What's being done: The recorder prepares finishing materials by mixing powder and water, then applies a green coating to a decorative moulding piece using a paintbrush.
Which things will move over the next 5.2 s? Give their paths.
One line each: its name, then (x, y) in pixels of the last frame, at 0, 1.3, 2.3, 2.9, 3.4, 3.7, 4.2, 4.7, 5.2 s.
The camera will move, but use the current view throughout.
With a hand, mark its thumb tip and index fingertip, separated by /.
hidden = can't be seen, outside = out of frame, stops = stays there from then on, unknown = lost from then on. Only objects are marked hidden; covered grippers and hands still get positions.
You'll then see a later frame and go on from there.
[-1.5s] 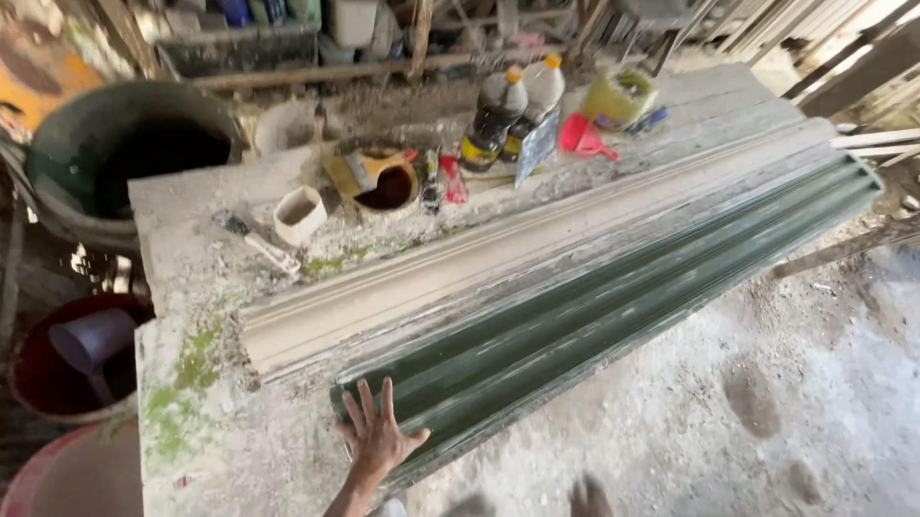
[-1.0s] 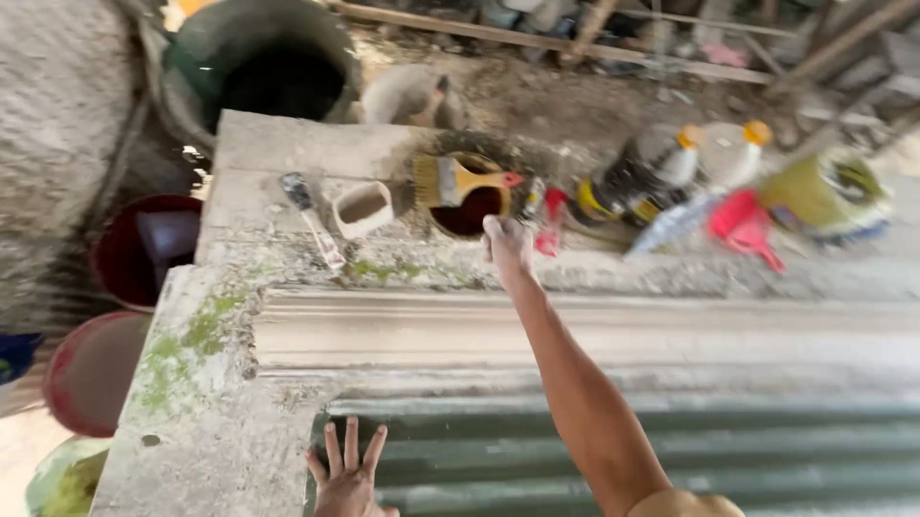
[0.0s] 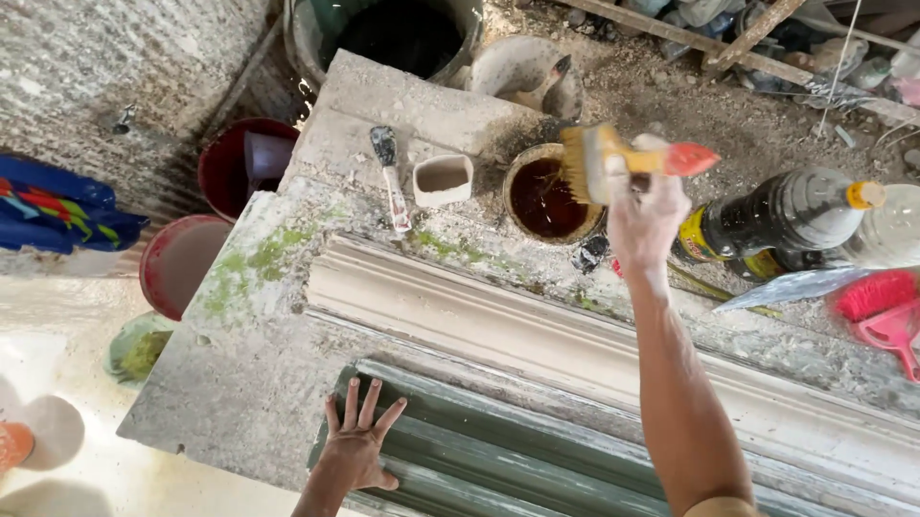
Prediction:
yellow paintbrush with red-tipped handle: (625, 162) outside hidden outside outside outside outside outside (660, 450)
left hand: (395, 490)/(402, 401) (326, 374)/(320, 349) (739, 509)/(721, 467) outside/(878, 503) (808, 500)/(789, 472) (752, 479)/(754, 467) (741, 512)/outside outside outside
right hand: (615, 159)/(628, 151) outside outside outside outside outside outside outside (700, 510)/(682, 489)

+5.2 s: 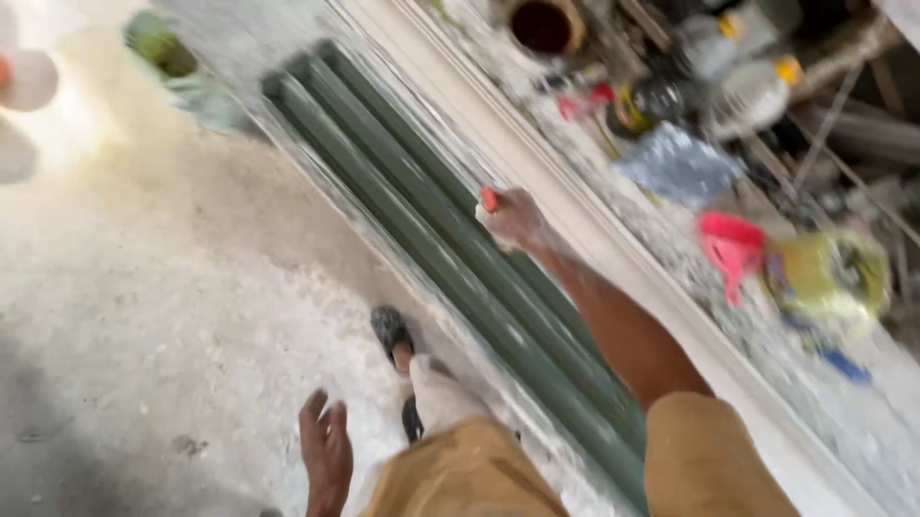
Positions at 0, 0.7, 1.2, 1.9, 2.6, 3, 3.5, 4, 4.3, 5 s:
yellow paintbrush with red-tipped handle: (489, 205) (318, 136) (374, 187) (602, 383) (301, 83) (305, 88) (431, 260) (302, 114) (406, 287) (377, 275)
left hand: (339, 415)/(320, 402) (274, 302)/(258, 303) (282, 309)/(267, 307) (324, 283)/(314, 273) (178, 256)/(164, 256) (240, 140)/(234, 133) (242, 118)/(240, 109) (246, 112)/(249, 100) (224, 135)/(219, 123) (306, 177)/(305, 165)
right hand: (481, 200)/(482, 196) (312, 131)/(315, 127) (370, 188)/(368, 178) (591, 382)/(587, 362) (297, 84)/(303, 76) (309, 101)/(309, 86) (419, 279)/(420, 256) (301, 131)/(307, 111) (398, 295)/(396, 270) (381, 282)/(384, 275)

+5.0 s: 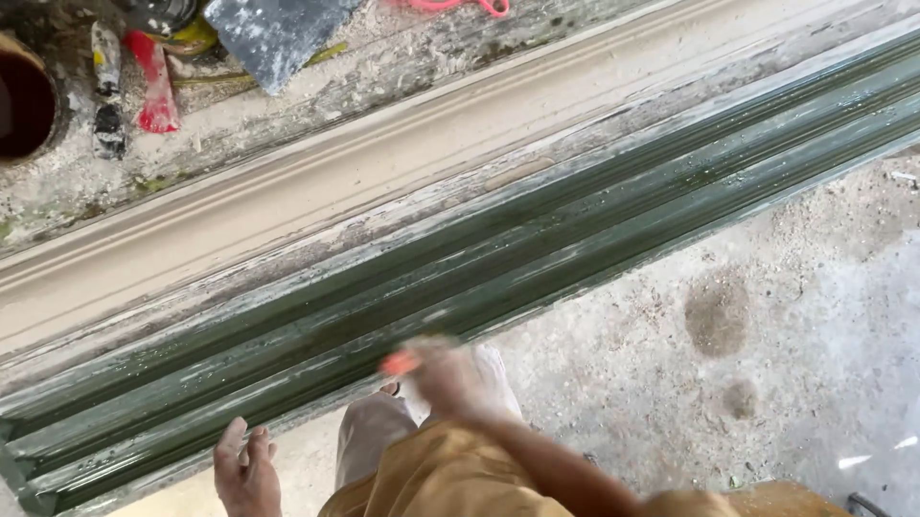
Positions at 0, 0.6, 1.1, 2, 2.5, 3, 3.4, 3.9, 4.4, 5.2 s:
yellow paintbrush with red-tipped handle: (408, 362) (721, 186) (345, 328) (609, 260) (459, 247) (59, 375) (355, 325) (734, 157) (446, 292) (513, 231)
left hand: (256, 431)/(237, 424) (249, 451)/(229, 444) (224, 485)/(211, 475) (237, 446)/(222, 437) (261, 431)/(243, 421) (199, 495)/(185, 489) (190, 459)/(176, 452) (294, 371)/(272, 360) (333, 331)/(304, 315) (242, 386)/(209, 378)
right hand: (419, 360)/(410, 351) (711, 194)/(686, 198) (344, 356)/(336, 341) (604, 254)/(592, 243) (463, 263)/(453, 250) (61, 391)/(53, 377) (360, 329)/(332, 306) (732, 163)/(722, 152) (462, 289)/(456, 278) (502, 238)/(511, 223)

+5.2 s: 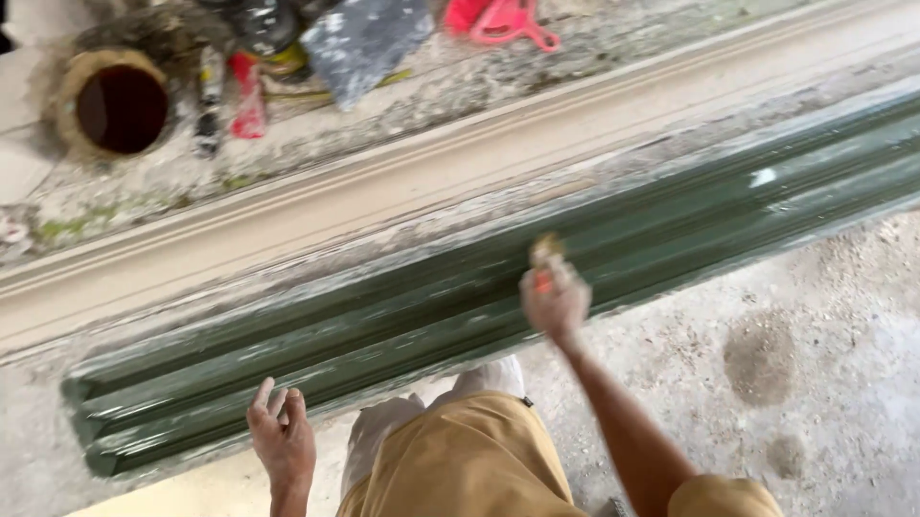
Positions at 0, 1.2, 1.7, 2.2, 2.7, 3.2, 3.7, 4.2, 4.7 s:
yellow paintbrush with red-tipped handle: (545, 263) (133, 372) (423, 288) (156, 298) (120, 325) (319, 321) (418, 283) (257, 322) (640, 203)
left hand: (293, 392)/(266, 382) (110, 476)/(97, 469) (134, 441)/(122, 437) (151, 428)/(139, 425) (131, 446)/(124, 443) (130, 434)/(118, 426) (130, 432)/(117, 420) (113, 437)/(97, 424) (267, 366)/(243, 354)
right hand: (534, 269)/(543, 256) (124, 392)/(126, 377) (421, 299)/(419, 283) (165, 310)/(155, 303) (133, 324)/(131, 328) (316, 318)/(318, 298) (409, 286)/(428, 277) (240, 331)/(266, 327) (641, 195)/(646, 192)

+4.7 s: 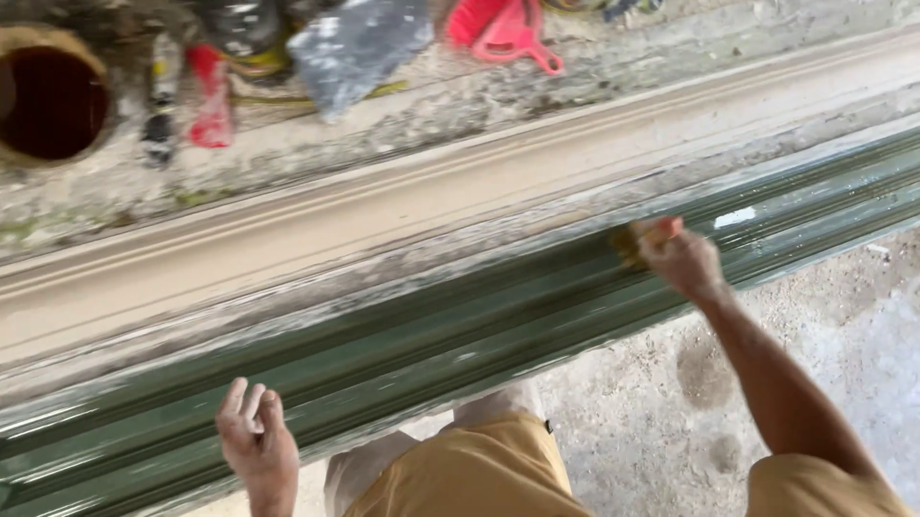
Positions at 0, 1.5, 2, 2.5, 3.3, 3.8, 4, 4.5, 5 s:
yellow paintbrush with red-tipped handle: (644, 240) (784, 194) (856, 159) (879, 162) outside (651, 225) (535, 254) (837, 160) outside
left hand: (272, 400)/(242, 386) (450, 270)/(436, 277) unknown
right hand: (647, 233)/(648, 229) (795, 183)/(797, 185) (865, 148)/(869, 148) (877, 155)/(875, 157) (912, 163)/(896, 154) (650, 232)/(640, 233) (537, 258)/(536, 258) (838, 164)/(821, 157) outside/(903, 119)

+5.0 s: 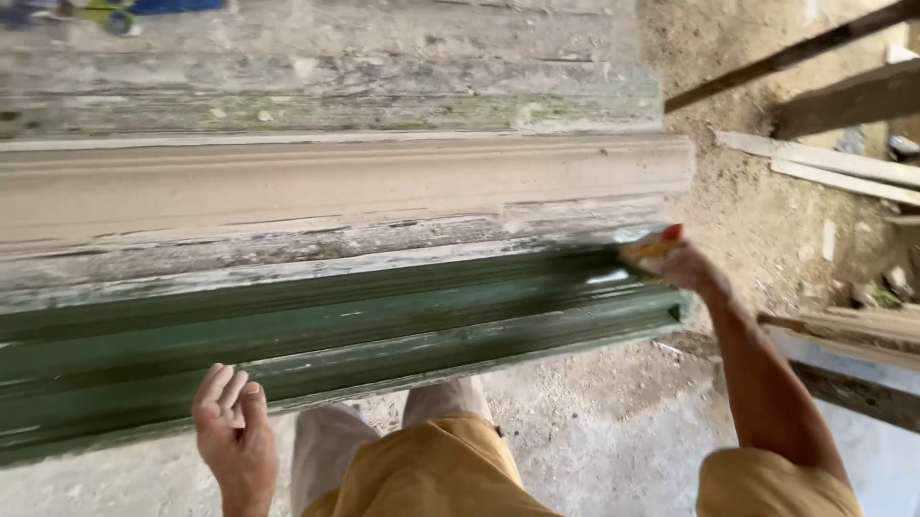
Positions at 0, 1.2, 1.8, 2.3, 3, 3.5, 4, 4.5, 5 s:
yellow paintbrush with red-tipped handle: (650, 247) (692, 254) (450, 288) (207, 360) (699, 251) (576, 270) (155, 361) (616, 307) (546, 320)
left hand: (258, 390)/(229, 371) (290, 385)/(264, 374) (248, 429)/(222, 423) (144, 508)/(115, 507) (308, 423)/(285, 409) (274, 453)/(251, 447) outside (263, 454)/(239, 444) (278, 456)/(261, 440)
right hand: (646, 257)/(632, 249) (684, 252)/(683, 236) (439, 297)/(439, 286) (232, 381)/(179, 358) (685, 262)/(673, 253) (566, 282)/(569, 287) (159, 375)/(148, 354) (613, 309)/(608, 290) (527, 322)/(538, 312)

